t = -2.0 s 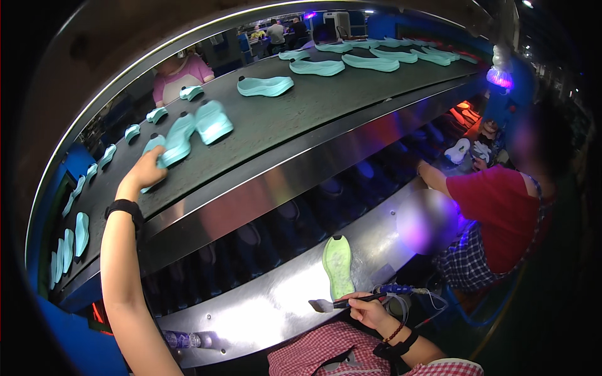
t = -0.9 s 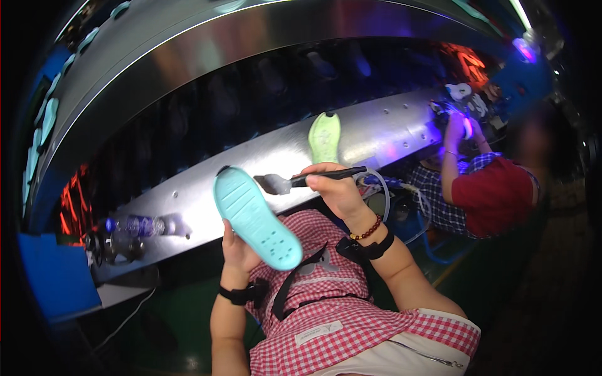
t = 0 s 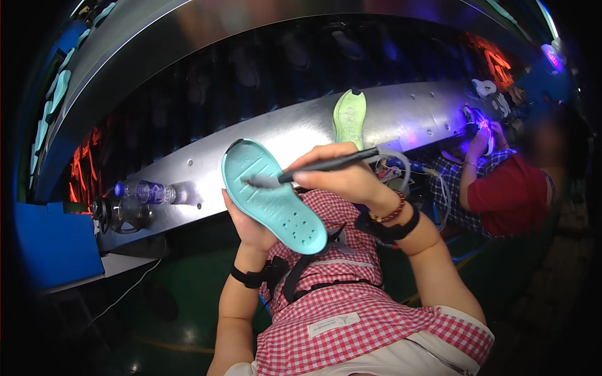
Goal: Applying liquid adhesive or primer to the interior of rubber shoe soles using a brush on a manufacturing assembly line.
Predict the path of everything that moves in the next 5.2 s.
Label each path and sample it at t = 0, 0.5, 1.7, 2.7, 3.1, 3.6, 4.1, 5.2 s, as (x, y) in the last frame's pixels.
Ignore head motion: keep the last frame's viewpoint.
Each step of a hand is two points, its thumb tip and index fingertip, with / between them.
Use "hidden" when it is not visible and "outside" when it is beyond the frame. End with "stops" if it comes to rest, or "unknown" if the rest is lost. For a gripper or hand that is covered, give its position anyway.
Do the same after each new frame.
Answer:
black-handled glue brush: (310, 168) (319, 225) (308, 197) (345, 220) (342, 229) (307, 193) (299, 227) (309, 206)
turquoise rubber shoe sole: (271, 197) (240, 191) (244, 152) (285, 207) (249, 202) (267, 198) (239, 200) (210, 162)
left hand: (225, 189)/(266, 167) (193, 197)/(231, 159) (206, 198)/(244, 162) (239, 219)/(265, 204) (169, 204)/(208, 187) (222, 193)/(261, 168) (187, 207)/(227, 160) (183, 212)/(215, 162)
right hand: (300, 180)/(289, 169) (306, 235)/(291, 223) (308, 200)/(297, 190) (340, 235)/(325, 229) (341, 242)/(328, 234) (295, 200)/(287, 188) (289, 240)/(277, 228) (304, 213)/(294, 202)

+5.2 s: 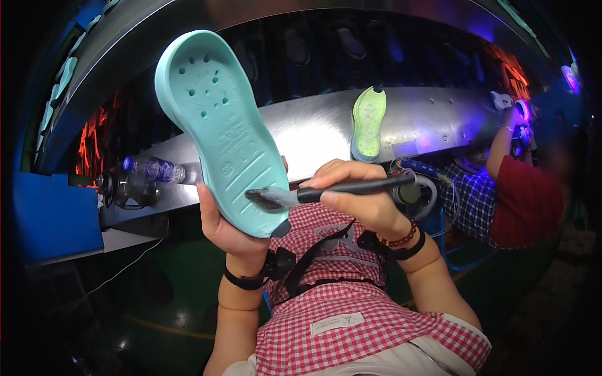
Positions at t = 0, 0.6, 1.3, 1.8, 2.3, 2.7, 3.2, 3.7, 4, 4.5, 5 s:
black-handled glue brush: (327, 192) (331, 202) (350, 208) (364, 192) (324, 183) (331, 166) (307, 148) (301, 189) (380, 141) (378, 147) (374, 145)
turquoise rubber shoe sole: (228, 136) (238, 124) (308, 180) (299, 187) (288, 161) (280, 158) (283, 162) (271, 156) (239, 141) (80, 49) (80, 49)
turquoise rubber shoe sole: hidden hidden hidden hidden hidden hidden hidden hidden hidden outside (150, 5)
left hand: (192, 185)/(233, 137) (192, 171)/(241, 131) (265, 170)/(292, 168) (263, 181)/(284, 179) (249, 172)/(277, 165) (250, 171)/(274, 161) (263, 169)/(284, 159) (247, 164)/(270, 156) (198, 162)/(227, 140) (88, 21)/(107, 12) (118, 19)/(120, 17)
right hand: (322, 199)/(312, 186) (319, 221)/(306, 209) (345, 220)/(326, 217) (357, 207)/(339, 200) (314, 190)/(302, 185) (319, 169)/(311, 161) (298, 156)/(299, 138) (295, 198)/(284, 178) (422, 139)/(394, 129) (395, 150)/(382, 136) (377, 148)/(370, 138)

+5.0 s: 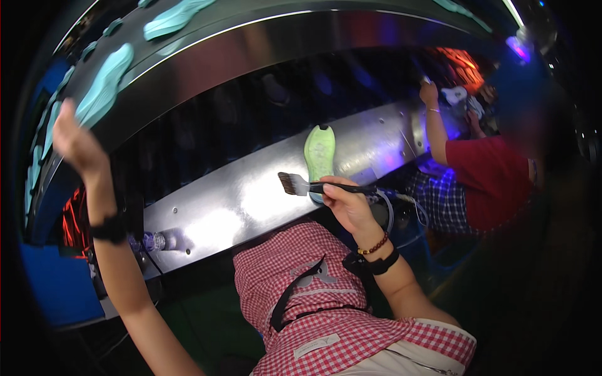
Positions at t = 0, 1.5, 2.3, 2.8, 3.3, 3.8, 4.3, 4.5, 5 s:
black-handled glue brush: (325, 187) (272, 212) (287, 256) (268, 236) (298, 265) (312, 260) (293, 257) (281, 226) (275, 241)
turquoise rubber shoe sole: (103, 86) (239, 237) (187, 245) (185, 210) (255, 217) (252, 249) (214, 249) (238, 249) (230, 252)
left hand: (78, 104)/(80, 99) (196, 239)/(229, 213) (154, 269)/(172, 216) (173, 254)/(197, 209) (216, 240)/(244, 224) (213, 256)/(241, 245) (170, 241)/(196, 211) (189, 242)/(226, 213) (177, 256)/(211, 213)
right hand: (329, 189)/(321, 181) (261, 224)/(252, 215) (286, 274)/(268, 266) (266, 242)/(255, 234) (295, 285)/(277, 281) (314, 273)/(297, 274) (294, 272)/(279, 260) (271, 239)/(261, 229) (268, 256)/(256, 243)

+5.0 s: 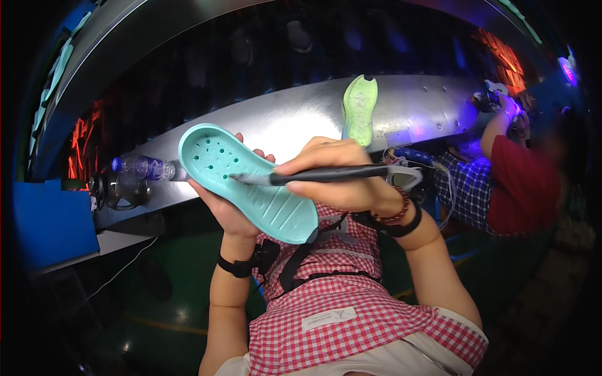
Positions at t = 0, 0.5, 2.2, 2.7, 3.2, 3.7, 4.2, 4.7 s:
black-handled glue brush: (309, 175) (327, 203) (324, 205) (341, 191) (327, 181) (327, 120) (342, 145) (339, 148)
turquoise rubber shoe sole: (248, 183) (203, 176) (295, 160) (290, 181) (280, 160) (277, 159) (101, 56) (70, 39)
left hand: (185, 181)/(234, 136) (138, 198)/(178, 131) (244, 157)/(273, 151) (259, 174)/(278, 173) (239, 162)/(264, 154) (245, 168)/(270, 160) (76, 111)/(112, 71) outside
right hand: (296, 191)/(285, 174) (317, 228)/(301, 212) (328, 220)/(309, 214) (350, 200)/(327, 199) (329, 192)/(308, 182) (320, 117)/(317, 105) (356, 143)/(337, 135) (347, 148)/(333, 140)

